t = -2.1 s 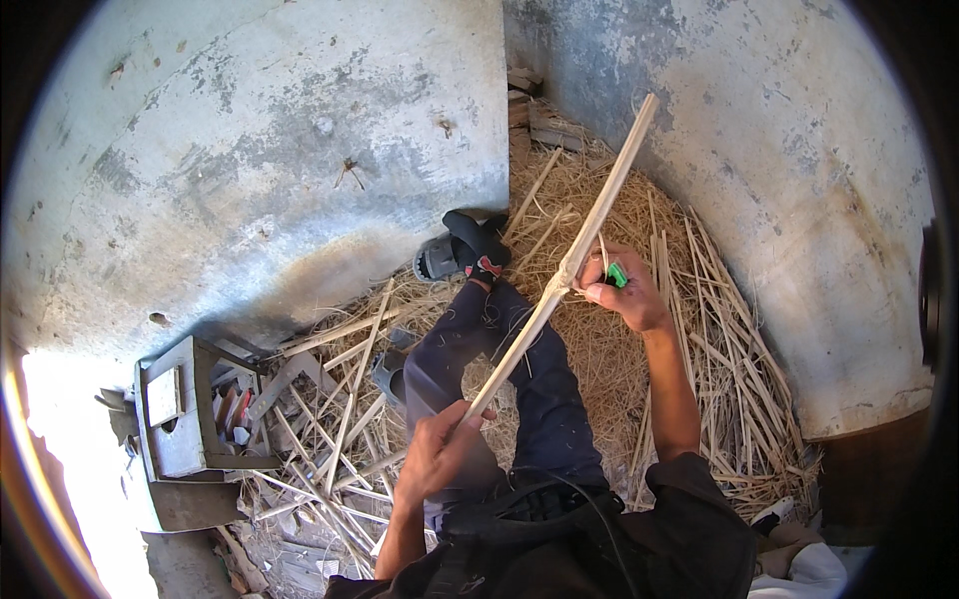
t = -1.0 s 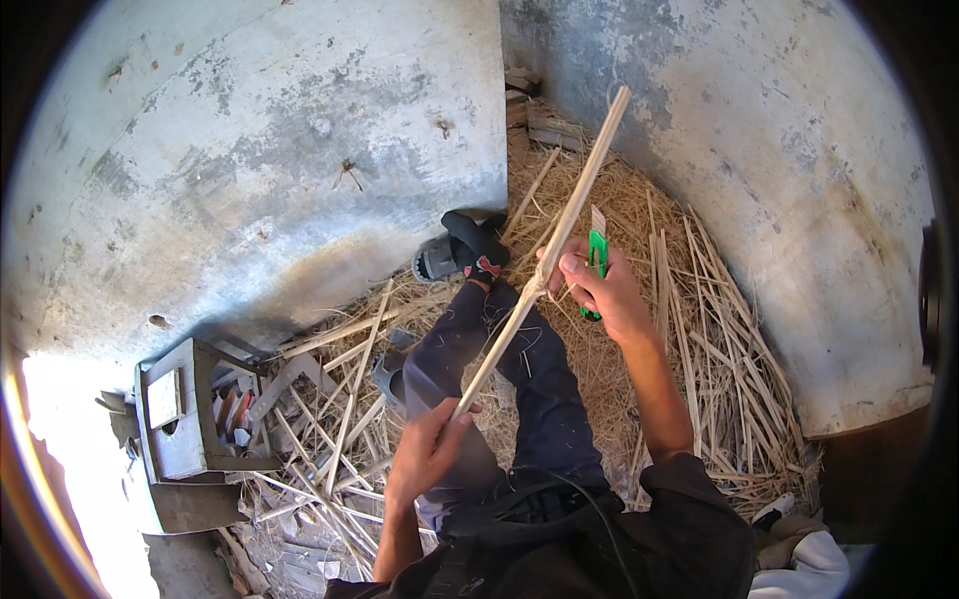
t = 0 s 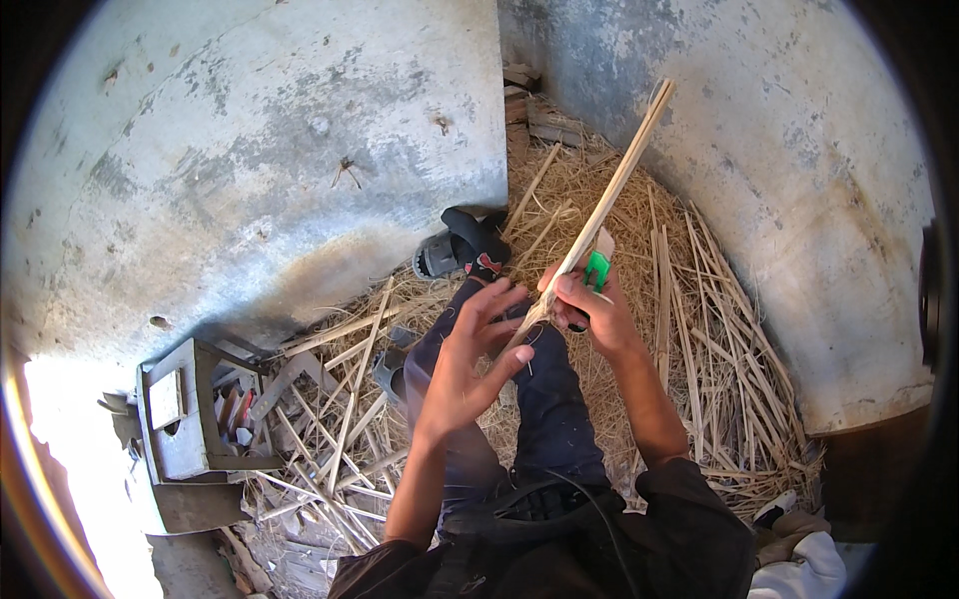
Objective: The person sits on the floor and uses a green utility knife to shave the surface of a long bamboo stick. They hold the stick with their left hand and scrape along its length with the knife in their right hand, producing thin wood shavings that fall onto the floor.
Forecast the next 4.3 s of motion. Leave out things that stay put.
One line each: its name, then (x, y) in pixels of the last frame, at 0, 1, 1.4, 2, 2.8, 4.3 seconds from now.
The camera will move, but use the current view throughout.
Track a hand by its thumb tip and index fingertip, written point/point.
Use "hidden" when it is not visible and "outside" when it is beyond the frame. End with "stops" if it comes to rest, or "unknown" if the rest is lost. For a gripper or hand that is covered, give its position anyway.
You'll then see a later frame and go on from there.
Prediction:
long bamboo stick: (544, 302) (562, 193) (566, 197) (552, 215) (535, 238) (534, 248)
green utility knife: (596, 271) (552, 327) (548, 326) (551, 307) (545, 284) (552, 286)
left hand: (528, 349)/(503, 284) (501, 350)/(497, 352) (500, 354)/(505, 360) (492, 362)/(482, 377) (475, 381)/(479, 380) (472, 385)/(477, 389)
right hand: (559, 278)/(543, 281) (532, 344)/(538, 301) (528, 343)/(535, 299) (532, 320)/(543, 286) (549, 291)/(541, 291) (536, 294)/(550, 279)

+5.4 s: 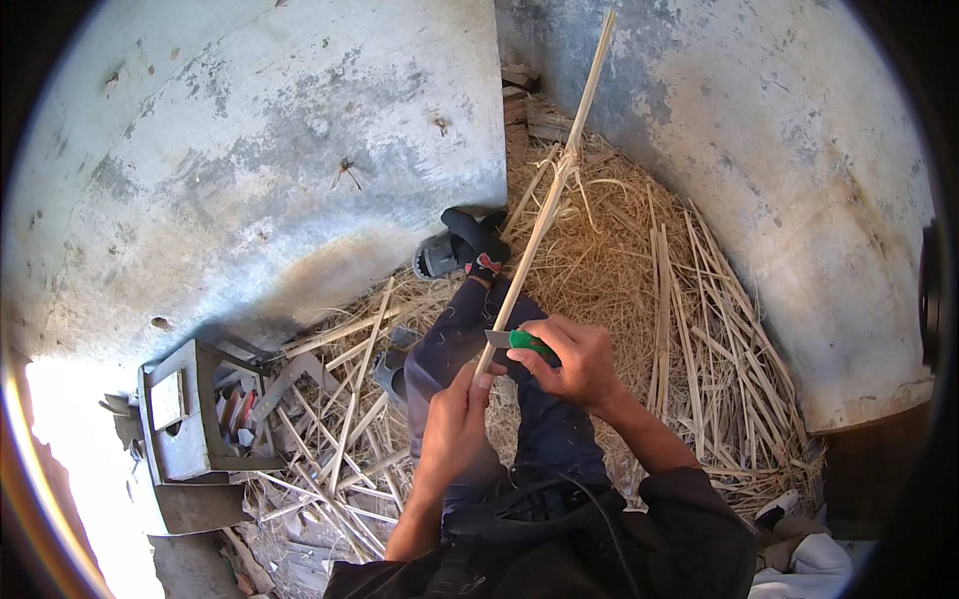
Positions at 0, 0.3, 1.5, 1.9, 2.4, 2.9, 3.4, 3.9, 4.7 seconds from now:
long bamboo stick: (556, 192) (552, 199) (564, 245) (565, 207) (565, 198) (559, 199) (563, 240) (562, 197) (562, 234)
green utility knife: (523, 341) (530, 329) (582, 253) (536, 342) (534, 345) (528, 342) (607, 267) (519, 355) (596, 279)
left hand: (485, 375)/(495, 369) (479, 379)/(493, 372) (476, 405)/(488, 395) (482, 387)/(486, 372) (492, 386)/(483, 370) (480, 386)/(482, 376) (475, 418)/(478, 410) (471, 381)/(497, 379) (474, 405)/(483, 393)
right hand: (511, 354)/(528, 333) (518, 341)/(535, 321) (577, 262)/(572, 265) (518, 354)/(532, 332) (517, 358)/(532, 334) (512, 355)/(532, 331) (597, 264)/(596, 263) (506, 368)/(519, 343) (580, 284)/(587, 276)

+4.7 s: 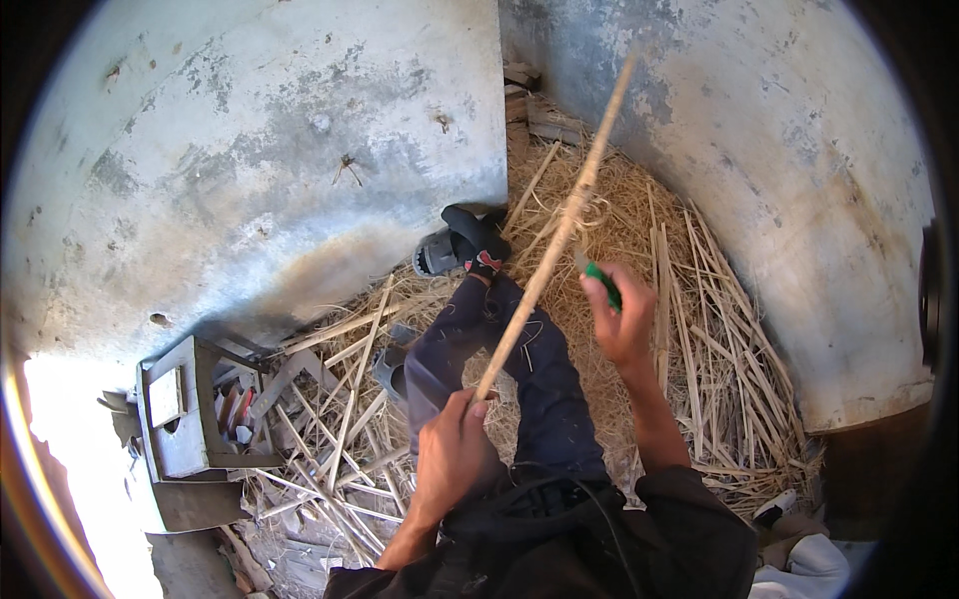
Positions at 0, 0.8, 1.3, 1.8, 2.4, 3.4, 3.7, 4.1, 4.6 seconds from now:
long bamboo stick: (563, 232) (564, 199) (558, 204) (555, 208) (550, 250) (544, 178) (550, 176) (548, 180) (544, 214)
green utility knife: (598, 277) (531, 346) (528, 344) (527, 341) (580, 269) (525, 342) (535, 330) (536, 326) (559, 295)
left hand: (476, 402)/(485, 391) (475, 390)/(479, 381) (471, 392)/(475, 383) (474, 394)/(473, 384) (472, 418)/(474, 410) (472, 369)/(486, 393) (472, 373)/(478, 398) (467, 378)/(473, 401) (465, 395)/(469, 415)
right hand: (581, 282)/(588, 274) (513, 358)/(531, 337) (511, 356)/(531, 335) (511, 352)/(529, 332) (563, 272)/(573, 268) (512, 359)/(517, 325) (518, 349)/(526, 313) (522, 342)/(531, 307) (540, 306)/(550, 278)

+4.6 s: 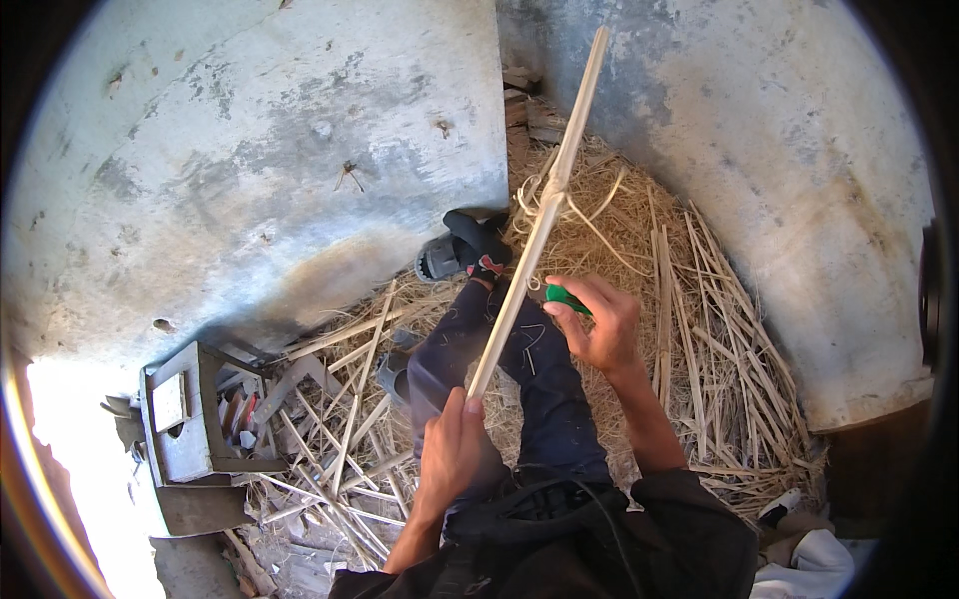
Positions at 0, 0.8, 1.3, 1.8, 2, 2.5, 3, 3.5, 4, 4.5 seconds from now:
long bamboo stick: (545, 217) (527, 242) (532, 186) (529, 186) (532, 190) (536, 232) (538, 251) (544, 210) (547, 203) (545, 213)
green utility knife: (562, 297) (569, 282) (523, 352) (522, 346) (523, 346) (563, 294) (578, 276) (526, 357) (528, 348) (539, 328)
left hand: (469, 397)/(473, 417) (465, 407)/(475, 435) (469, 373)/(485, 404) (465, 380)/(479, 409) (463, 382)/(477, 408) (470, 403)/(479, 426) (474, 420)/(476, 433) (473, 394)/(472, 407) stops
right hand: (542, 308)/(552, 280) (559, 291)/(556, 284) (509, 364)/(517, 340) (510, 361)/(519, 333) (511, 359)/(521, 332) (544, 303)/(557, 284) (562, 277)/(566, 266) (512, 371)/(520, 344) (514, 363)/(527, 335) (526, 341)/(538, 317)

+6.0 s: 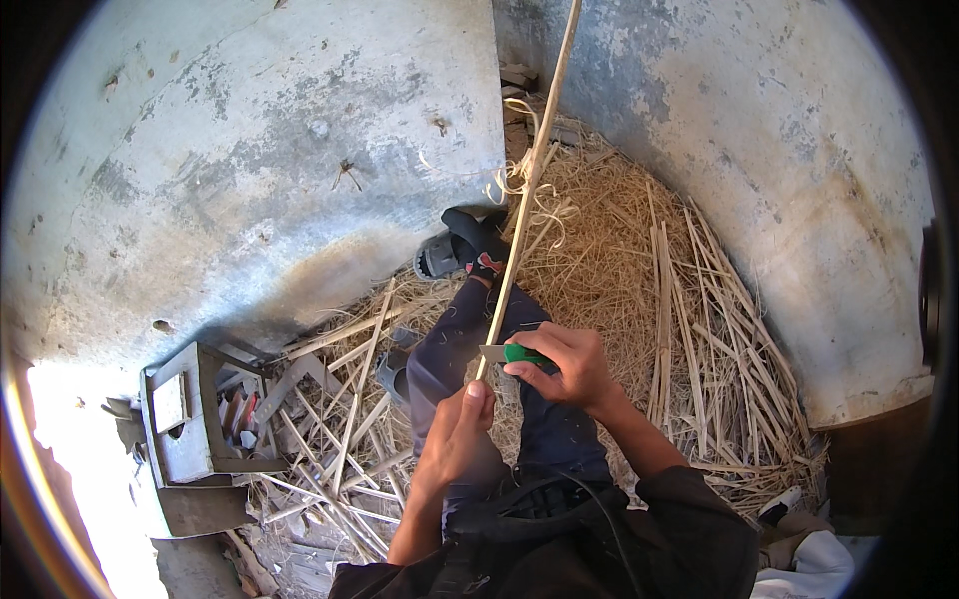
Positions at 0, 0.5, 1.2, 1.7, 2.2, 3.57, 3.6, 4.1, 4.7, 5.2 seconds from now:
long bamboo stick: (529, 195) (522, 197) (574, 288) (547, 208) (550, 204) (554, 225) (554, 225) (547, 257) (522, 239) (571, 272)
green utility knife: (517, 353) (521, 340) (620, 268) (535, 339) (528, 344) (551, 319) (550, 319) (582, 274) (590, 317) (615, 279)
left hand: (471, 379)/(484, 418) (474, 383)/(480, 400) (497, 425)/(484, 432) (480, 384)/(475, 400) (484, 388)/(482, 401) (488, 406)/(477, 415) (488, 406)/(477, 416) (486, 423)/(476, 433) (476, 412)/(463, 421) (487, 430)/(476, 419)
right hand: (505, 368)/(515, 343) (510, 354)/(521, 328) (594, 254)/(600, 251) (521, 351)/(530, 329) (513, 357)/(528, 333) (531, 330)/(547, 311) (532, 328)/(548, 310) (563, 276)/(577, 269) (559, 326)/(556, 313) (590, 277)/(614, 222)

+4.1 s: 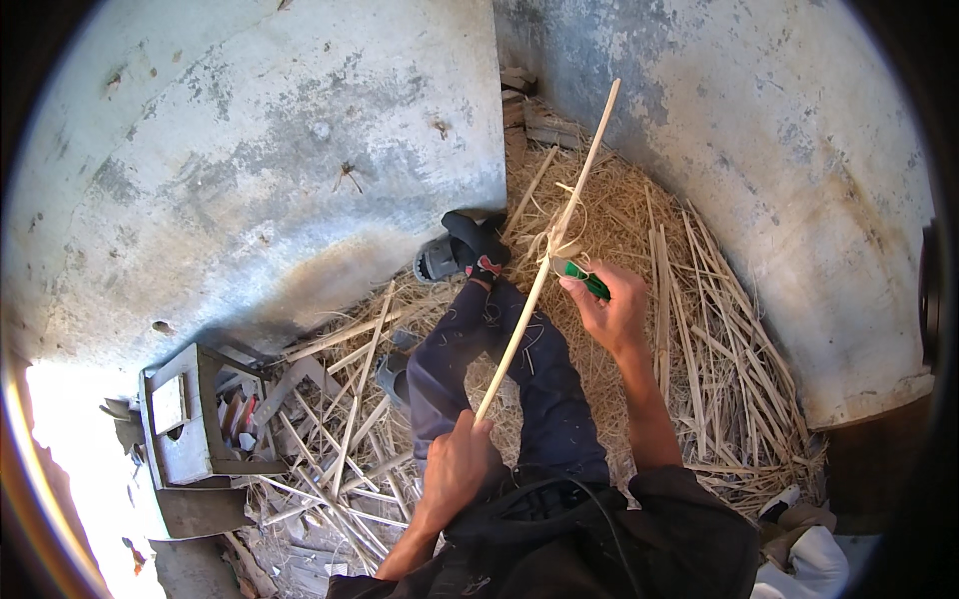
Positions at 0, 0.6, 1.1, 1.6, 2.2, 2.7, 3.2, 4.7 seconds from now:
long bamboo stick: (547, 259) (521, 241) (571, 274) (536, 336) (510, 389) (510, 397) (497, 393) (506, 342)
green utility knife: (581, 276) (589, 318) (615, 280) (572, 335) (542, 393) (554, 394) (550, 397) (568, 368)
left hand: (487, 424)/(477, 434) (476, 414)/(464, 422) (487, 431)/(477, 421) (513, 426)/(505, 410) (496, 408)/(500, 411) (488, 391)/(498, 409) (463, 390)/(494, 410) (498, 355)/(511, 350)
right hand: (563, 278)/(576, 270) (559, 327)/(556, 314) (590, 278)/(613, 224) (536, 342)/(527, 305) (525, 411)/(515, 392) (524, 411)/(528, 405) (513, 415)/(517, 410) (526, 379)/(524, 346)

